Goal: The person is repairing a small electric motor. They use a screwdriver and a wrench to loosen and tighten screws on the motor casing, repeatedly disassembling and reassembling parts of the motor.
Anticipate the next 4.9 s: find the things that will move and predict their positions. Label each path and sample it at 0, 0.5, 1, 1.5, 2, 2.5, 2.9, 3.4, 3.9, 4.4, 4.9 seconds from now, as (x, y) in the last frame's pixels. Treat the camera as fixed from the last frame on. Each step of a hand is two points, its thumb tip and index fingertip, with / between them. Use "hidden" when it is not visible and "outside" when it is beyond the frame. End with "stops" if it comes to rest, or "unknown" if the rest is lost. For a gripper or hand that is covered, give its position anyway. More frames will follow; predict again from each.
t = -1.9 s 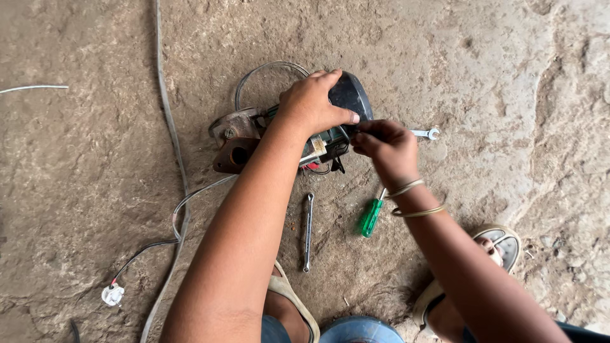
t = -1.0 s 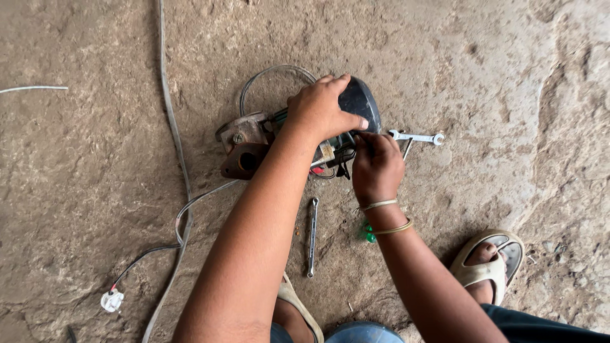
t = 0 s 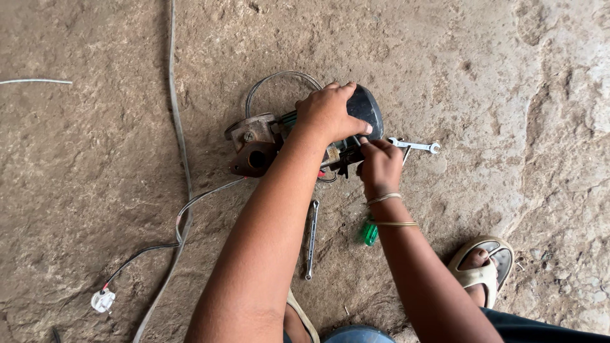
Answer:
right hand: (364, 137)/(360, 144) (362, 138)/(362, 139) (360, 144)/(363, 141) (362, 140)/(369, 146) (359, 146)/(367, 157) (357, 146)/(365, 143) (358, 144)/(366, 142) (359, 144)/(364, 136) (358, 146)/(362, 137) (358, 146)/(367, 153) (361, 149)/(367, 136)

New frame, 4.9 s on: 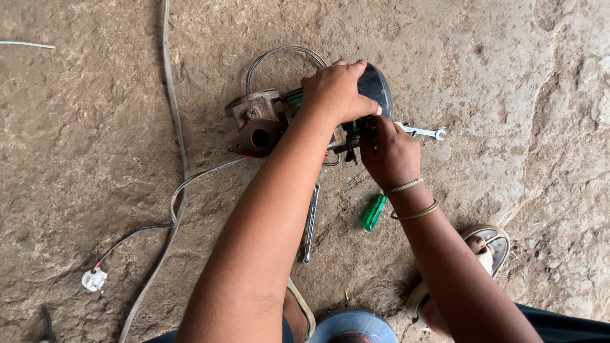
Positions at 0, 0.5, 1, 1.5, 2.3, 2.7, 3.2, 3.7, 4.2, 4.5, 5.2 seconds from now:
teal electric pump motor: (310, 113) (315, 109) (315, 116) (318, 122) (364, 137) (329, 115) (329, 118) (323, 115) stops
green-handled screwdriver: (376, 205) (376, 205) (376, 205) (376, 205) hidden hidden (425, 194) (461, 215) (430, 206) (421, 208) (408, 209)
left hand: (375, 116)/(360, 60) (379, 105)/(365, 57) (370, 109)/(364, 90) (382, 88)/(372, 68) (355, 94)/(343, 77) (382, 82)/(368, 67) (384, 129)/(381, 74) (378, 126)/(374, 71) (377, 123)/(373, 66) stops
right hand: (365, 133)/(372, 119) (372, 126)/(382, 133) (347, 96)/(366, 91) (372, 86)/(349, 66) (407, 109)/(412, 104) (417, 131)/(423, 143) (431, 203)/(431, 208) (483, 222)/(485, 201) (459, 202)/(459, 196) (454, 203)/(457, 204) (450, 205)/(450, 204)

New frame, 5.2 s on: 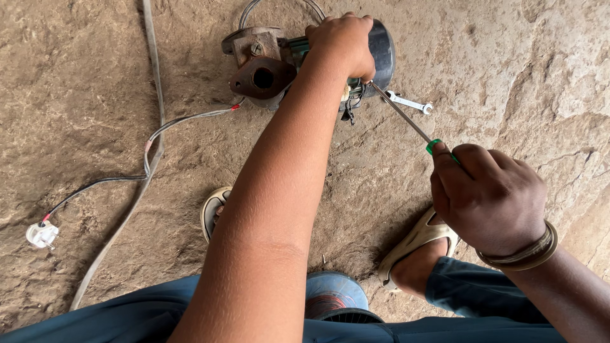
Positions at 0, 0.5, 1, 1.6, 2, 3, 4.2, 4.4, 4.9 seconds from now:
teal electric pump motor: (307, 63) (305, 63) (303, 64) (305, 64) (305, 65) (305, 63) (310, 59) (313, 56) (316, 50)
green-handled screwdriver: (425, 138) (417, 134) (426, 142) (428, 141) (427, 142) (431, 138) (430, 132) (436, 127) (439, 129)
left hand: (361, 82)/(365, 18) (360, 79)/(363, 26) (361, 82)/(362, 23) (364, 80)/(361, 26) (364, 78)/(362, 25) (366, 77)/(360, 37) (365, 66)/(367, 27) (373, 65)/(372, 24) (378, 60)/(376, 17)
right hand: (436, 158)/(436, 157) (431, 146)/(430, 147) (447, 165)/(450, 149) (449, 161)/(449, 145) (449, 160)/(450, 145) (453, 154)/(455, 142) (435, 147)/(465, 140) (446, 149)/(456, 142) (444, 147)/(460, 133)

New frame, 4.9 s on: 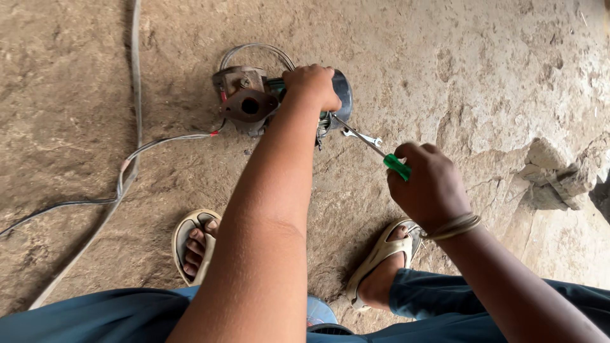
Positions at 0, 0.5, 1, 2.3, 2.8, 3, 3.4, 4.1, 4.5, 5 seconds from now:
teal electric pump motor: (282, 101) (283, 100) (285, 105) (275, 147) (275, 175) (278, 174) (280, 172) (279, 182) (280, 160) (295, 127)
green-handled screwdriver: (382, 154) (379, 151) (372, 156) (365, 203) stops
left hand: (332, 107)/(327, 77) (333, 105)/(322, 85) (333, 109)/(325, 88) (315, 181)/(298, 171) (303, 222)/(294, 223) (299, 223)/(299, 210) (325, 223)/(310, 219) (222, 163)/(212, 188) (218, 133)/(217, 149) (209, 111)/(217, 114)
right hand: (388, 168)/(398, 156) (389, 159)/(393, 152) (380, 171)/(379, 168) (350, 126)/(335, 138) (332, 133)/(317, 134) (328, 131)/(317, 131) (322, 129)/(312, 149) (316, 131)/(307, 149) (328, 111)/(307, 128) (353, 93)/(323, 97)

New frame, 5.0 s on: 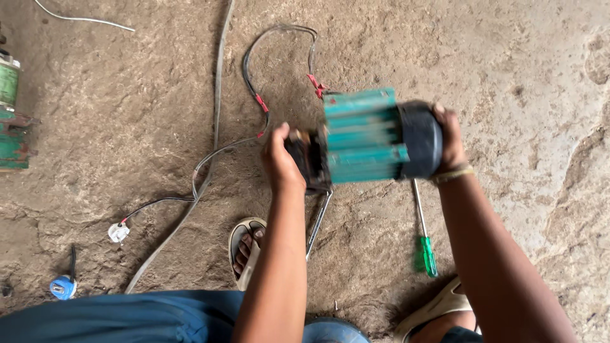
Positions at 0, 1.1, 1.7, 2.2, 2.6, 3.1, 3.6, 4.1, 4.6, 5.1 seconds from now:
teal electric pump motor: (362, 141) (368, 183) (367, 185) (366, 186) (369, 188) (370, 186) (370, 182) (375, 183) (374, 177) (359, 185)
left hand: (280, 125)/(289, 126) (417, 203)/(413, 145) (418, 203)/(407, 151) (400, 210)/(407, 155) (412, 176)/(410, 154) (412, 168)/(410, 157) (395, 177)/(397, 175) (399, 172)/(400, 166) (404, 168)/(404, 163) (400, 171)/(406, 161)
right hand: (439, 104)/(405, 106) (417, 156)/(404, 146) (417, 173)/(413, 159) (408, 232)/(417, 153) (401, 218)/(425, 161) (411, 223)/(423, 161) (428, 129)/(420, 131) (417, 113)/(422, 139) (437, 152)/(425, 147) (421, 173)/(404, 164)

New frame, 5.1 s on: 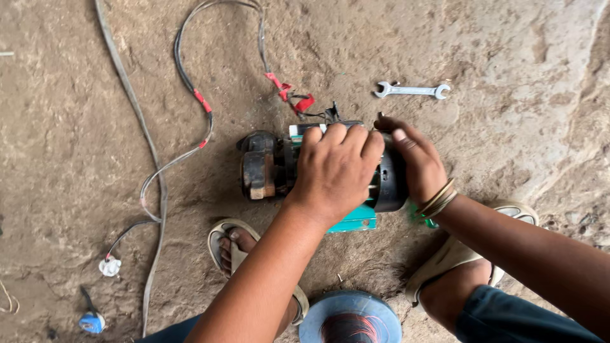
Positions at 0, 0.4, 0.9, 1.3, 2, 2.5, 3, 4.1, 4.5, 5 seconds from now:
teal electric pump motor: (326, 173) (325, 172) (319, 174) (319, 173) (320, 174) (313, 178) (311, 174) (315, 179) (321, 175) (314, 176)
silver open-end wrench: (413, 91) (413, 91) (413, 91) (413, 91) (413, 91) (413, 91) (413, 91) (413, 91) (397, 91) (404, 102)
left hand: (366, 153)/(372, 138) (392, 185)/(392, 146) (390, 198)/(389, 150) (378, 209)/(381, 158) (375, 213)/(378, 165) (360, 161)/(368, 141) (366, 153)/(363, 146) (374, 214)/(369, 148) (378, 210)/(374, 143) (372, 210)/(369, 144)
right hand: (403, 135)/(384, 124) (404, 140)/(384, 127) (397, 134)/(394, 114) (407, 125)/(386, 114) (386, 145)/(367, 132) (367, 232)/(379, 141) (359, 220)/(382, 142) (409, 88)/(400, 87) (408, 84)/(403, 85) (400, 108)/(399, 111)

